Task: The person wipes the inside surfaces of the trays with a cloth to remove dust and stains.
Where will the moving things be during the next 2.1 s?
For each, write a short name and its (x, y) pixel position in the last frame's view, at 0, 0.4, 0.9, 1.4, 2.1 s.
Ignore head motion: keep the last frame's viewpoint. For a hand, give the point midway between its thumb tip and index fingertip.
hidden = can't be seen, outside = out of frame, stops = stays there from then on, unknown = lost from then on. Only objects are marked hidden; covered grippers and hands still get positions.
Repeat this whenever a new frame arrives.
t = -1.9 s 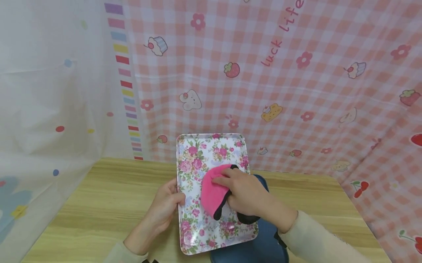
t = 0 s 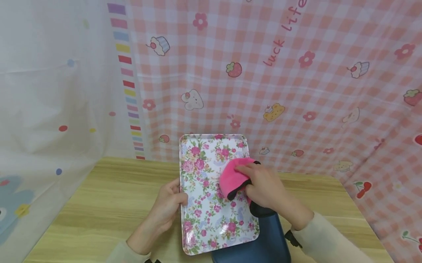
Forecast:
pink and black cloth: (239, 181) (242, 195) (244, 215) (247, 229) (254, 238)
right hand: (239, 174) (242, 187) (244, 207) (246, 218) (251, 227)

